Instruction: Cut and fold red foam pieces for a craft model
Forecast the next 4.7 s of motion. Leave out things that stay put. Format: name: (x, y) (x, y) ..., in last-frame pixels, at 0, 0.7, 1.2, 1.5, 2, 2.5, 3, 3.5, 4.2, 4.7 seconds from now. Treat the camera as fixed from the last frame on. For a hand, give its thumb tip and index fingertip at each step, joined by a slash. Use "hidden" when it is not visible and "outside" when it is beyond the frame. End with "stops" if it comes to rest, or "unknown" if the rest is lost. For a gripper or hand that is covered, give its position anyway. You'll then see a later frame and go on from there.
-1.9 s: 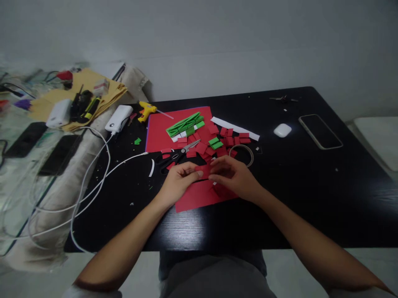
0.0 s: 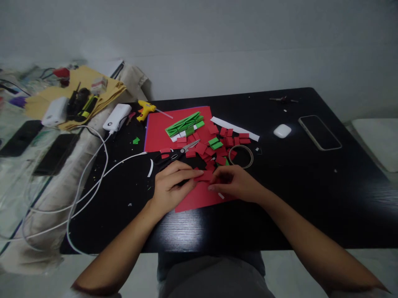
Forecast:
folded red foam piece: (201, 176) (204, 176) (204, 177) (205, 178) (206, 183) (206, 184) (202, 179) (206, 184) (201, 179) (204, 182)
left hand: (196, 177)/(205, 173) (197, 176)/(209, 173) (198, 177)/(210, 174) (196, 182)/(210, 166) (207, 191)/(211, 174) (207, 194)/(210, 176) (204, 187)/(205, 171) (208, 195)/(210, 178) (202, 189)/(204, 173) (205, 191)/(208, 175)
right hand: (208, 188)/(212, 185) (211, 178)/(209, 182) (212, 177)/(214, 185) (211, 177)/(213, 184) (210, 182)/(214, 188) (210, 183)/(214, 190) (213, 181)/(208, 178) (212, 180)/(209, 181) (212, 180)/(213, 169) (211, 179)/(212, 176)

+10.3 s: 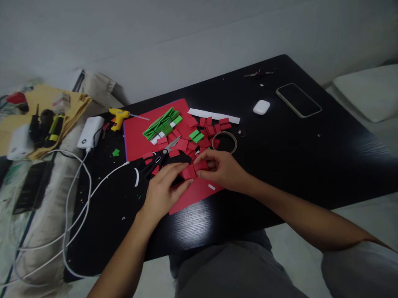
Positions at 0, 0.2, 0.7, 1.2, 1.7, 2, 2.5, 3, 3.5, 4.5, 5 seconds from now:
folded red foam piece: (201, 166) (201, 166) (201, 165) (200, 165) (201, 165) (200, 166) (196, 168) (196, 171) (197, 174) stops
left hand: (192, 180)/(190, 166) (192, 180)/(190, 166) (192, 180)/(189, 166) (191, 181)/(189, 166) (191, 180)/(190, 166) (191, 180)/(189, 166) (189, 179)/(183, 161) (188, 178)/(188, 173) (189, 179)/(189, 177) (193, 180)/(191, 181) (192, 182)/(191, 183)
right hand: (199, 173)/(195, 165) (199, 173)/(195, 165) (197, 174)/(194, 165) (197, 174)/(194, 165) (196, 173)/(194, 165) (192, 175)/(196, 166) (193, 174)/(200, 165) (192, 176)/(192, 169) (191, 177)/(193, 174) (191, 177)/(193, 174) (191, 179)/(193, 177)

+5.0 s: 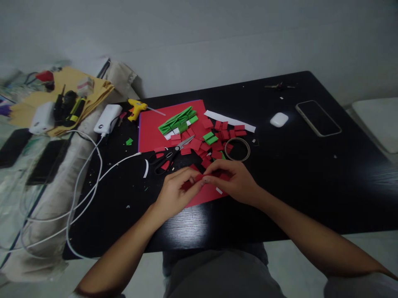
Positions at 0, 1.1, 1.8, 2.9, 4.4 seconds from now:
right hand: (203, 179)/(204, 177) (204, 175)/(206, 178) (201, 179)/(213, 187) (197, 184)/(207, 188) (197, 185)/(207, 189)

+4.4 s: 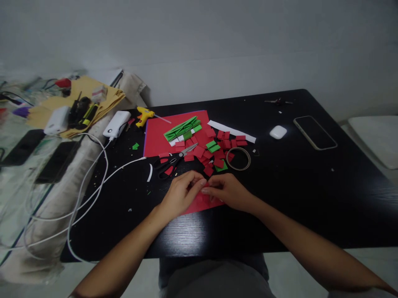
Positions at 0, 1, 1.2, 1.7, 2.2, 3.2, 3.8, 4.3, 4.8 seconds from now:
folded red foam piece: (204, 189) (200, 181) stops
folded red foam piece: (207, 184) (196, 175) stops
black-handled scissors: (178, 156) (178, 156) (178, 156) (178, 156) (177, 155) (191, 157) (195, 161) (195, 161) (191, 158)
thin tape roll: (238, 159) (238, 159) (236, 159) (242, 151) (235, 156) (222, 163) (222, 162) (224, 160) (224, 159)
left hand: (205, 181)/(204, 184) (198, 178)/(191, 189) (198, 179)/(190, 188) (170, 167)/(167, 161) (169, 165)/(167, 161) (185, 171)/(182, 168) (189, 174)/(185, 168) (187, 175)/(186, 170) (187, 172)/(183, 169)
right hand: (199, 191)/(208, 195) (219, 164)/(219, 159) (230, 164)/(229, 144) (233, 154)/(237, 137) (244, 142)/(225, 141) (219, 170)/(219, 148) (223, 162)/(221, 146) (221, 170)/(222, 141) (220, 170)/(224, 145)

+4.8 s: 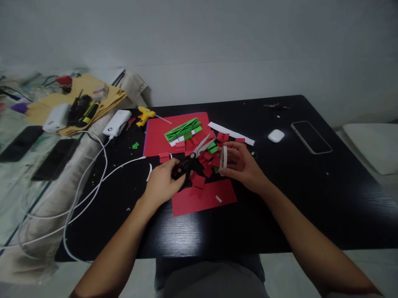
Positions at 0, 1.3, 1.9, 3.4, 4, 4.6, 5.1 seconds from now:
black-handled scissors: (191, 158) (195, 169) (195, 170) (181, 158) stops
thin tape roll: (224, 160) (225, 161) (224, 163) (234, 165) stops
left hand: (186, 172)/(182, 170) (183, 180)/(180, 179) (181, 178)/(179, 181) (200, 172)/(199, 169) (195, 170)/(194, 170) (196, 174)/(195, 166) (195, 174)/(196, 167)
right hand: (220, 171)/(224, 147) (224, 172)/(219, 148) (226, 174)/(219, 153) (211, 189)/(200, 165) (224, 160)/(221, 152) (228, 157)/(225, 150) (229, 156)/(225, 146)

